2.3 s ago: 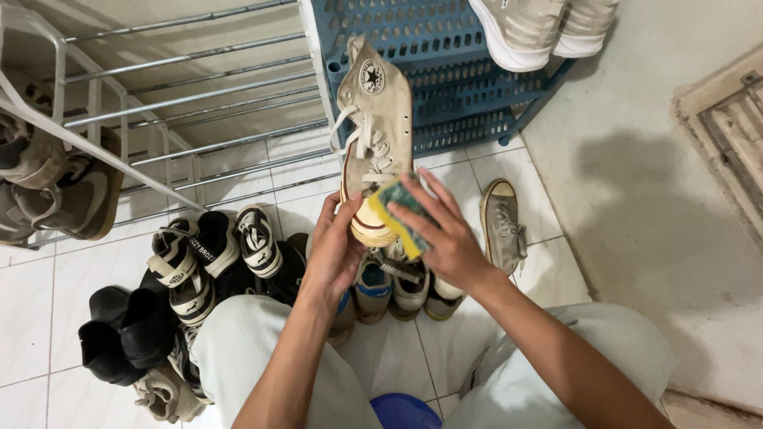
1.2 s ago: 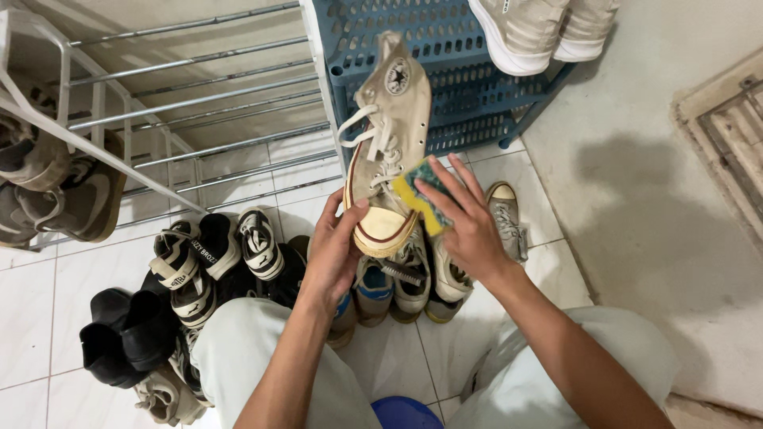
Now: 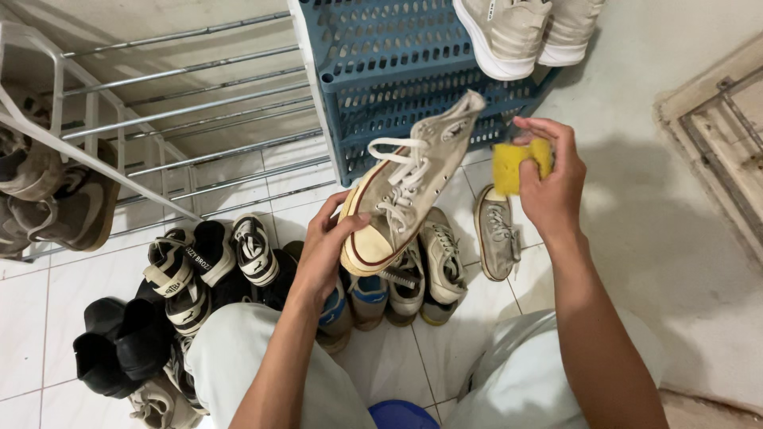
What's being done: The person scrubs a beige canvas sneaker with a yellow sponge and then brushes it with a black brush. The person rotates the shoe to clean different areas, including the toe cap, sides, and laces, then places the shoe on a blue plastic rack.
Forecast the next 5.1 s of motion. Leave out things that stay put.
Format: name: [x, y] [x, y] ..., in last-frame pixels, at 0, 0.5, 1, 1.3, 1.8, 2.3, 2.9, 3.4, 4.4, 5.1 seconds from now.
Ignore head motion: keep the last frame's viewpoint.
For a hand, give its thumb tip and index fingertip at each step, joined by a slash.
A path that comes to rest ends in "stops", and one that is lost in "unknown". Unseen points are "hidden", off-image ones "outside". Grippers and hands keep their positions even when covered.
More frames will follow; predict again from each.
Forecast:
beige high-top canvas sneaker: [405, 185] [423, 220] [415, 254] [418, 234] [425, 188] [419, 168] [465, 145] [521, 31] outside [209, 53]
yellow and green sponge: [520, 166] [555, 249] [611, 330] [631, 341] hidden hidden hidden [671, 83] [650, 4] [581, 57]
left hand: [364, 218]/[363, 195] [354, 232]/[365, 208] [349, 243]/[363, 231] [305, 194]/[344, 204] [411, 213]/[341, 183] [428, 224]/[380, 168] [449, 238]/[412, 163] [457, 159]/[434, 108] [456, 121]/[446, 77] [457, 111]/[440, 77]
right hand: [531, 158]/[532, 122] [474, 209]/[475, 140] [463, 231]/[472, 213] [473, 218]/[479, 215] [455, 201]/[460, 191] [424, 225]/[421, 215] [451, 202]/[452, 198] [462, 122]/[471, 117] [462, 96]/[475, 78] [473, 122]/[492, 104]

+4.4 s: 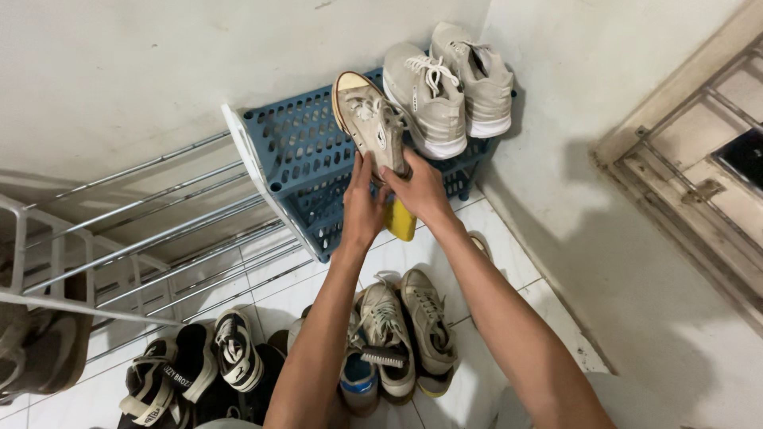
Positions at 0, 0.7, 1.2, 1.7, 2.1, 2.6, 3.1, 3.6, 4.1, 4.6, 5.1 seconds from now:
beige high-top canvas sneaker: [372, 123] [292, 222] stops
beige high-top canvas sneaker: [479, 250] [479, 250] [479, 250] [479, 250] [351, 282] [346, 279] [313, 287] [277, 316] [258, 323] [255, 343] [240, 348]
yellow and green sponge: [401, 219] [371, 251] [346, 355] [295, 384] outside stops
left hand: [386, 189]/[366, 151] [381, 183]/[356, 157] [372, 301]/[370, 290] [342, 318]/[336, 306] [352, 310]/[348, 303] [353, 313]/[349, 304] [343, 294]/[320, 289] [313, 297]/[290, 299] [297, 312]/[268, 297] [293, 338]/[256, 305] [281, 346]/[243, 312]
right hand: [383, 169]/[394, 147] [403, 186]/[419, 165] [394, 306]/[388, 279] [357, 304]/[363, 288] [366, 289]/[384, 264] [376, 293]/[380, 285] [352, 304]/[356, 294] [314, 344]/[320, 337] [300, 358]/[296, 332] [295, 395]/[310, 361] [295, 372]/[309, 322]

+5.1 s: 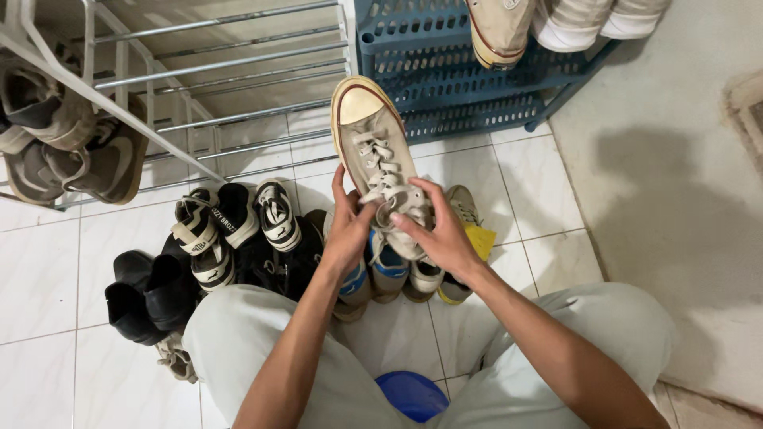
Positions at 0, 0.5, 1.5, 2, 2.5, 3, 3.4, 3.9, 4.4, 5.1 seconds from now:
beige high-top canvas sneaker: [379, 164] [358, 180] [373, 181] [395, 197] [400, 202] [407, 210] stops
black shoe brush: hidden hidden [409, 249] [440, 152] [423, 176] [439, 169] [419, 188] [452, 159] [447, 157] [456, 148]
left hand: [379, 198]/[342, 161] [397, 197]/[329, 174] [394, 218]/[326, 166] [408, 242]/[347, 175] [409, 249]/[356, 181] [413, 256]/[368, 181] [413, 254]/[367, 179] [409, 249]/[378, 175] [408, 246]/[392, 177] [403, 244]/[400, 179]
right hand: [396, 220]/[411, 182] [385, 238]/[408, 218] [420, 261]/[417, 238] [473, 166]/[467, 136] [442, 197]/[452, 161] [442, 191]/[459, 157] [434, 203]/[446, 167] [452, 179]/[475, 151] [442, 178]/[463, 147] [450, 167]/[471, 142]

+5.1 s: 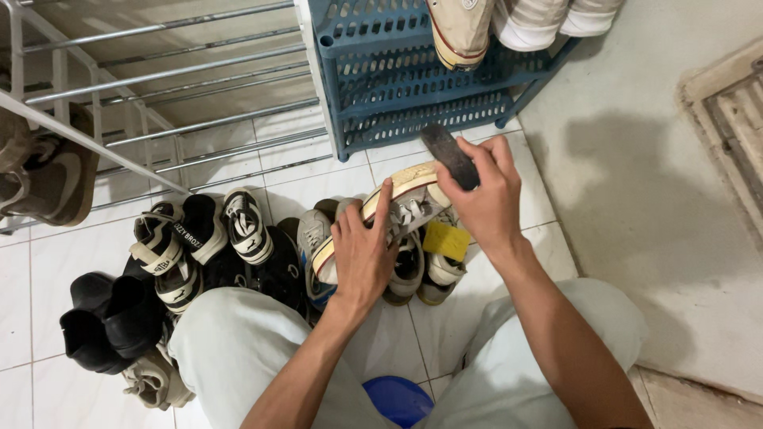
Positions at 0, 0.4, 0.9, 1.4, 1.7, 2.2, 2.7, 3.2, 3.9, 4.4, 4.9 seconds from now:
black shoe brush: [451, 157] [446, 158] [422, 178] [409, 187] [417, 183] [428, 174] [445, 161] [450, 165] [412, 196] [421, 185] [463, 162]
left hand: [391, 247]/[385, 182] [393, 243]/[381, 180] [382, 234]/[388, 182] [393, 240]/[366, 173] [400, 244]/[349, 170] [408, 238]/[357, 170] [412, 243]/[355, 169] [409, 249]/[356, 174] [400, 258]/[372, 183] [404, 239]/[344, 171] [411, 243]/[348, 174]
right hand: [436, 168]/[456, 142] [432, 167]/[454, 140] [417, 190]/[437, 155] [406, 201]/[421, 164] [411, 199]/[428, 161] [424, 191]/[437, 157] [437, 182]/[452, 147] [443, 177]/[460, 143] [411, 206]/[416, 171] [412, 205]/[424, 167] [447, 171]/[462, 150]

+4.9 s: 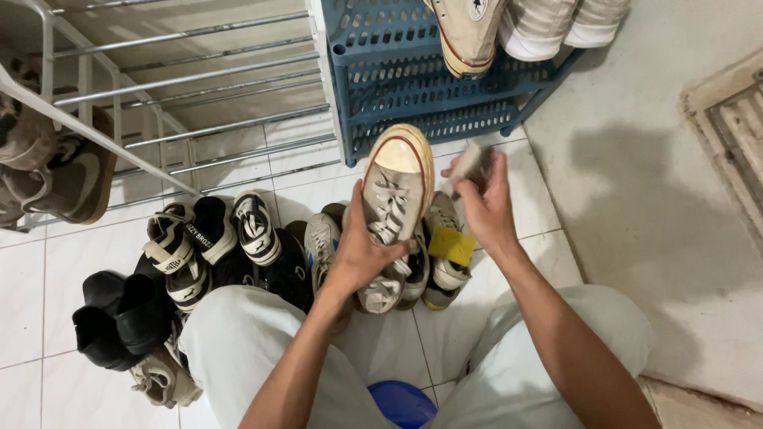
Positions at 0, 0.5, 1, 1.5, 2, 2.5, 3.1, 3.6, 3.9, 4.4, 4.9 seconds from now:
beige high-top canvas sneaker: [391, 214] [409, 212] [420, 194] [424, 190] [405, 191] [401, 178] [403, 180] [402, 185] [403, 183] [405, 191] [404, 189]
black shoe brush: [467, 167] [475, 176] [493, 166] [501, 166] [480, 161] [415, 196] [443, 168] [446, 168] [439, 177] [448, 167] [423, 196]
left hand: [415, 246]/[354, 177] [418, 247]/[374, 190] [400, 224]/[384, 208] [409, 228]/[382, 212] [375, 206]/[367, 210] [365, 199]/[368, 207] [369, 203]/[367, 209] [368, 202]/[366, 207] [373, 208]/[368, 212] stops
right hand: [452, 176]/[466, 155] [435, 178]/[465, 161] [453, 164]/[473, 154] [460, 160]/[481, 150] [454, 164]/[495, 142] [407, 214]/[395, 183] [433, 188]/[431, 159] [436, 189]/[435, 161] [431, 195]/[426, 167] [437, 185]/[442, 155] [421, 206]/[417, 178]

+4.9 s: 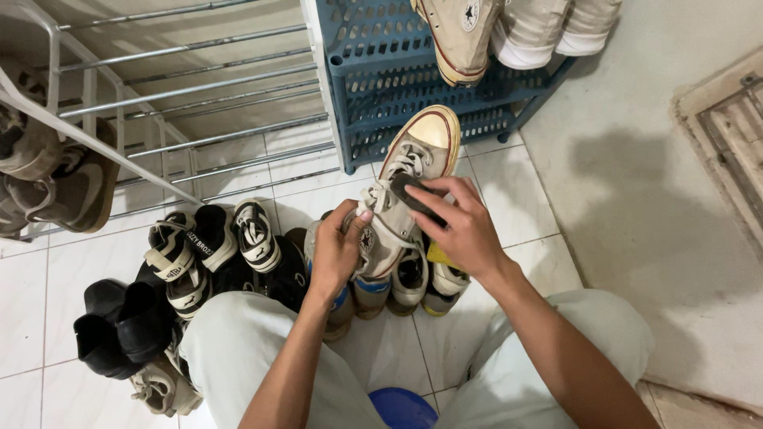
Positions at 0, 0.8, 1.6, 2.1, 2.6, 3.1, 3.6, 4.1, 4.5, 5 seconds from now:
black shoe brush: [418, 200] [426, 198] [417, 209] [417, 214] [446, 186] [461, 171] [430, 198] [438, 193] [433, 198] [454, 196]
right hand: [417, 211]/[412, 183] [424, 209]/[420, 183] [409, 228]/[406, 198] [410, 230]/[409, 202] [434, 205]/[434, 174] [447, 187]/[456, 154] [424, 214]/[421, 182] [429, 208]/[428, 175] [424, 213]/[423, 181] [446, 192]/[457, 158]

